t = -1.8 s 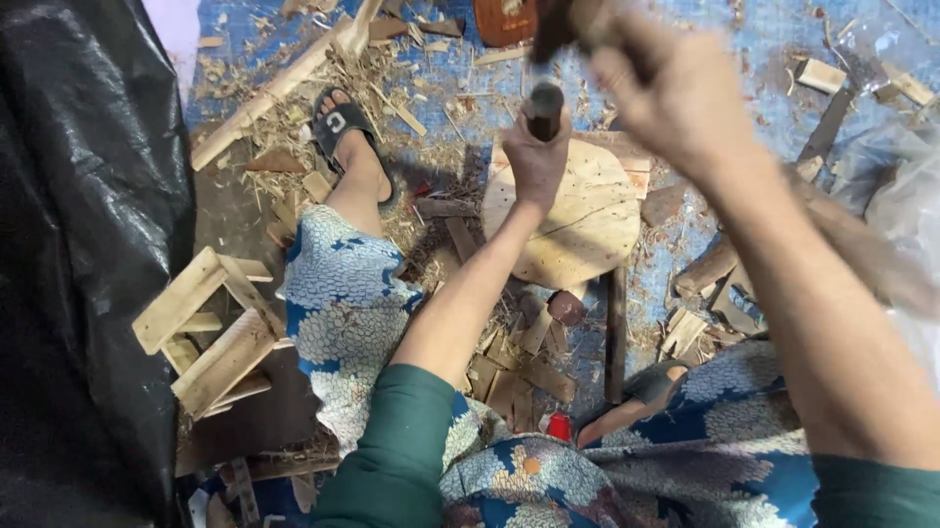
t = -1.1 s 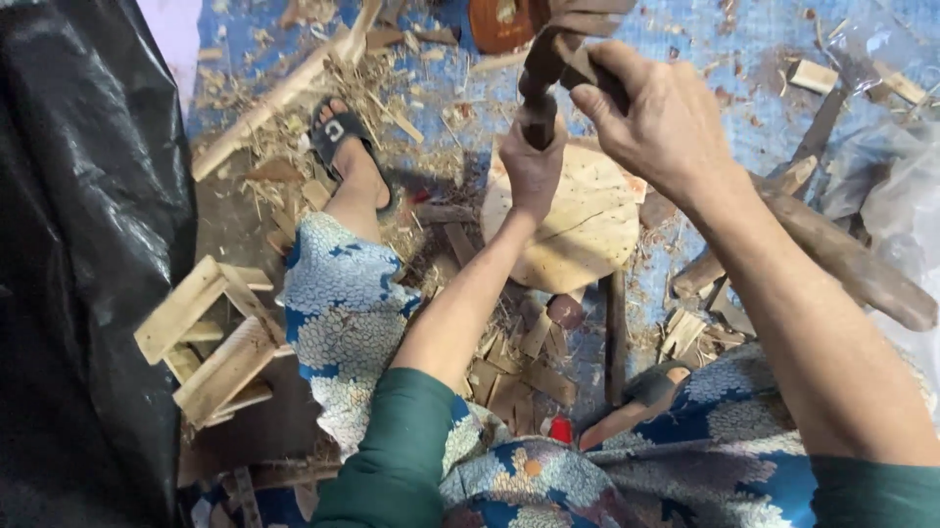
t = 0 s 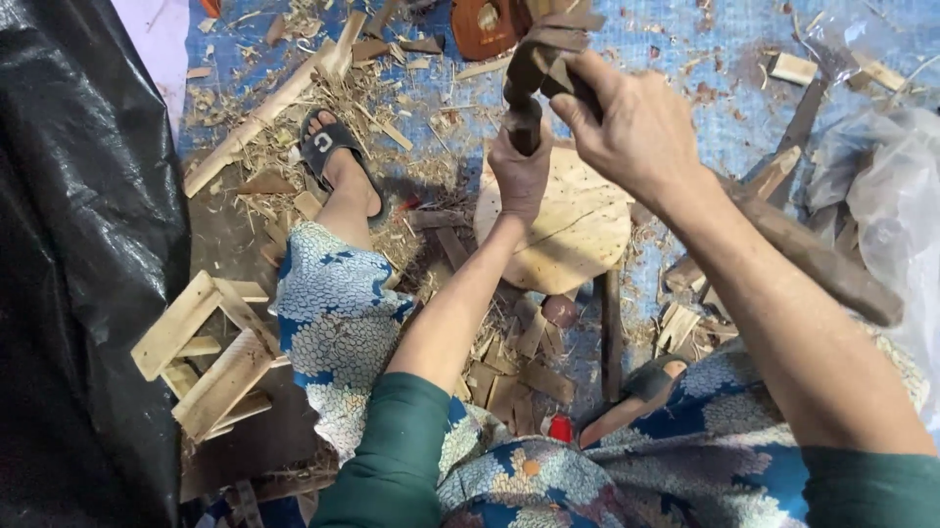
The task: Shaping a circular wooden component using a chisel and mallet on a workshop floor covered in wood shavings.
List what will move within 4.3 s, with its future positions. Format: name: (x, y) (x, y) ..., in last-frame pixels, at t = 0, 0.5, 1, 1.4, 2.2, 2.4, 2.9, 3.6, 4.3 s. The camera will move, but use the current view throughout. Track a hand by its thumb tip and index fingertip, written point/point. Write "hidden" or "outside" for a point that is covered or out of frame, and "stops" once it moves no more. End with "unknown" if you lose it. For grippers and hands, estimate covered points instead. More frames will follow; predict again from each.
claw hammer with wooden handle: (742, 202) (859, 265) (773, 334) (730, 345) (675, 334) stops
chisel with wooden handle: (523, 132) (499, 131) (461, 138) (443, 172) (436, 152) (430, 158) (450, 160) (403, 125) (370, 116)
small black ring: hidden hidden hidden hidden hidden outside (633, 16) (665, 82) (538, 171)
left hand: (548, 130)/(538, 126) (512, 98)/(510, 111) (470, 119)/(454, 119) (432, 153)/(432, 166) (428, 133)/(428, 145) (427, 141)/(424, 156) (458, 153)/(446, 153) (415, 119)/(400, 117) (384, 110)/(356, 98)
right hand: (565, 94)/(570, 68) (691, 162)/(700, 152) (689, 294)/(701, 270) (660, 305)/(674, 290) (701, 230)/(708, 236) (707, 184)/(710, 188) outside (662, 90)/(670, 92) (525, 186)/(549, 148)

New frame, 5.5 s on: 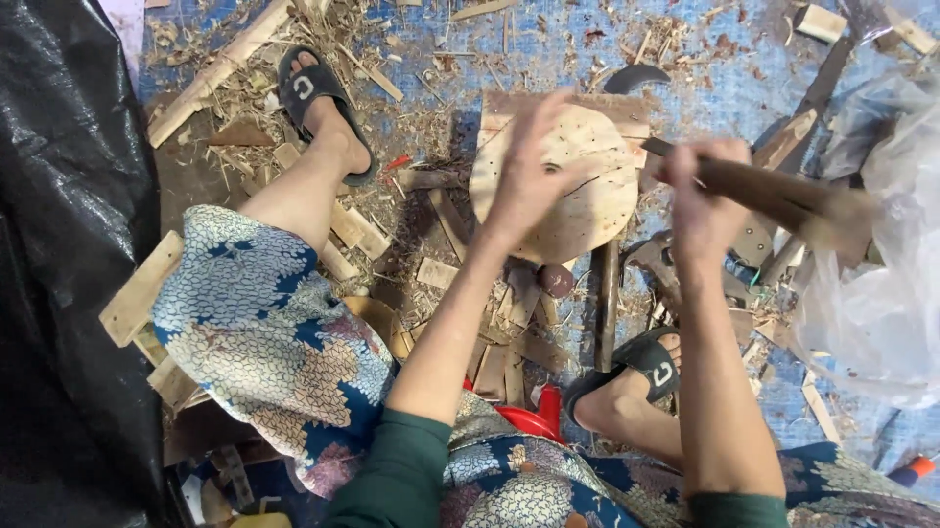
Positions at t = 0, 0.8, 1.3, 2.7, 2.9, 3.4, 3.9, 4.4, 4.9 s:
chisel with wooden handle: (742, 183) (717, 289) (665, 271) (603, 260) (596, 275) (652, 231) (659, 164) (656, 219) (620, 289)
left hand: (599, 164)/(569, 87) (563, 209)/(547, 169) (559, 202)/(561, 171) (559, 203)/(557, 175) (558, 203)/(557, 175) (559, 202)/(559, 172) (559, 202)/(557, 163) (559, 202)/(555, 174) (554, 186)/(557, 173)
right hand: (677, 146)/(673, 162) (677, 242)/(668, 229) (628, 226)/(626, 210) (593, 213)/(588, 202) (587, 227)/(582, 217) (618, 195)/(613, 187) (593, 163)/(592, 156) (604, 193)/(602, 192) (585, 255)/(583, 249)

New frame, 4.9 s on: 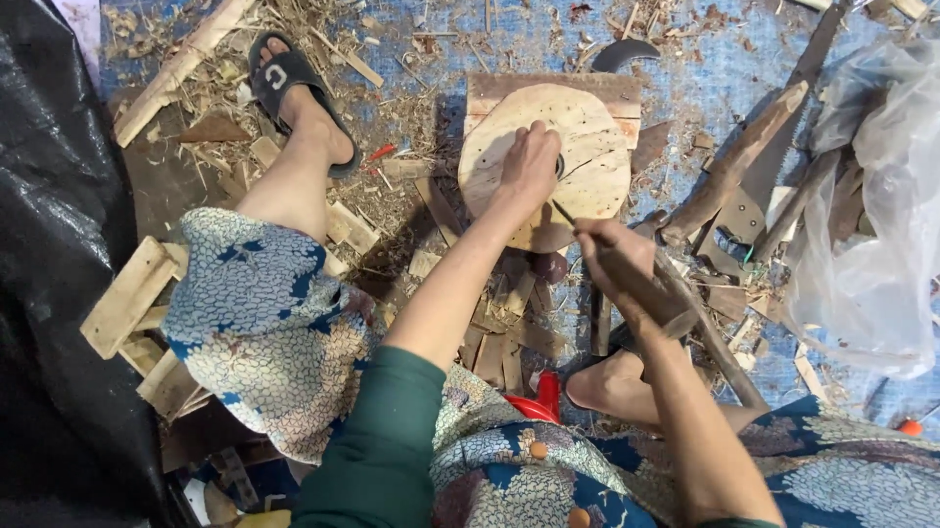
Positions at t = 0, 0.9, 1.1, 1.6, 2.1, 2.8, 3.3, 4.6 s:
chisel with wooden handle: (617, 267) (613, 254) (676, 163) (521, 47) (451, 80) (463, 67) (505, 42) (638, 70)
small black ring: (552, 164) hidden hidden (533, 151) (529, 148) (528, 149) hidden (548, 149)
left hand: (545, 165)/(548, 151) (553, 151)/(556, 150) (554, 151)/(553, 146) (563, 149)/(543, 132) (541, 123)/(553, 113) (537, 124)/(546, 108) (554, 143)/(545, 132) (549, 163)/(552, 161)
right hand: (581, 234)/(579, 227) (580, 229)/(573, 226) (621, 161)/(626, 157) (493, 81)/(514, 86) (440, 120)/(469, 123) (448, 91)/(459, 98) (484, 48)/(497, 65) (603, 62)/(602, 78)

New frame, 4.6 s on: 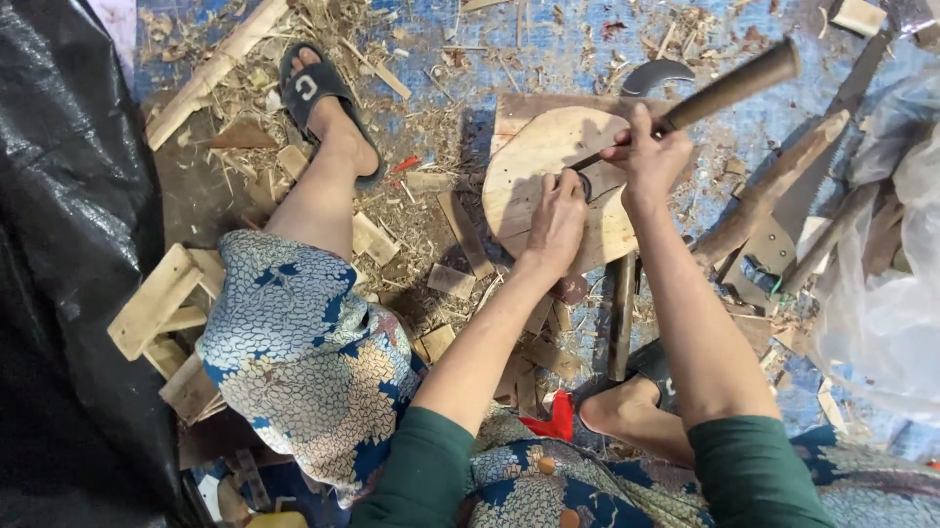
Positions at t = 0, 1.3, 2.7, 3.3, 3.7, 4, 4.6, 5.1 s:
chisel with wooden handle: (679, 114) (670, 231) (770, 312) (751, 315) (743, 311) (743, 311) (741, 309) (750, 306)
small black ring: (577, 186) (576, 196) (550, 206) (505, 169) (572, 201) (575, 199) (579, 200) (582, 196)
left hand: (577, 200)/(581, 198) (577, 216)/(577, 177) (546, 185)/(541, 174) (528, 182)/(501, 148) (582, 216)/(573, 160) (578, 225)/(579, 179) (581, 224)/(584, 175) (589, 212)/(592, 180)
right hand: (642, 104)/(639, 118) (635, 194)/(635, 194) (746, 277)/(741, 288) (742, 269)/(742, 272) (727, 267)/(729, 270) (724, 269)/(726, 271) (723, 265)/(726, 266) (726, 262)/(732, 262)

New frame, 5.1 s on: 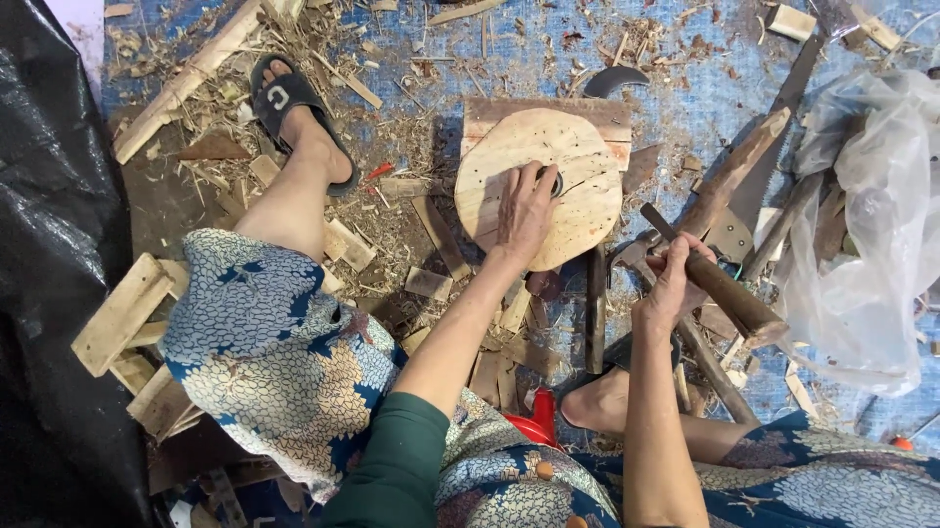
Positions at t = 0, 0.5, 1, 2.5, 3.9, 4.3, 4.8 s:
chisel with wooden handle: (708, 274) (711, 257) (675, 160) (580, 47) (629, 100) (687, 141) (687, 247)
small black ring: (548, 182) (537, 179) (530, 169) (512, 120) (519, 142) (522, 152) hidden
left hand: (555, 197)/(556, 165) (580, 214)/(562, 174) (582, 217)/(561, 174) (567, 188)/(551, 153) (555, 195)/(552, 163) (557, 198)/(556, 166) (557, 180)/(561, 177)
right hand: (683, 234)/(690, 234) (679, 219)/(690, 218) (620, 138)/(632, 142) (552, 35)/(560, 83) (634, 66)/(611, 111) (690, 109)/(661, 144) (645, 215)/(648, 224)

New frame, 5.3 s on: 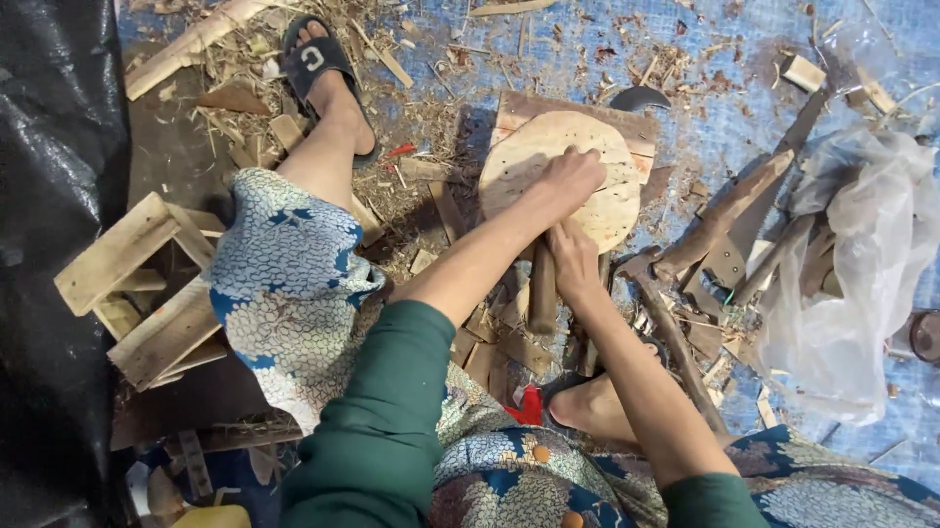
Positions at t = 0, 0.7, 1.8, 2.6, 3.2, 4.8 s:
chisel with wooden handle: (546, 271) (530, 266) (632, 340) (604, 310) (428, 189) (453, 194)
left hand: (585, 173)/(587, 179) (595, 175)/(592, 179) (471, 164)/(475, 137) (638, 305)/(635, 300) (436, 156)/(411, 146) (464, 154)/(460, 153)
right hand: (546, 233)/(543, 213) (540, 227)/(544, 223) (615, 301)/(603, 304) (592, 279)/(617, 263) (613, 226)/(610, 233) unknown

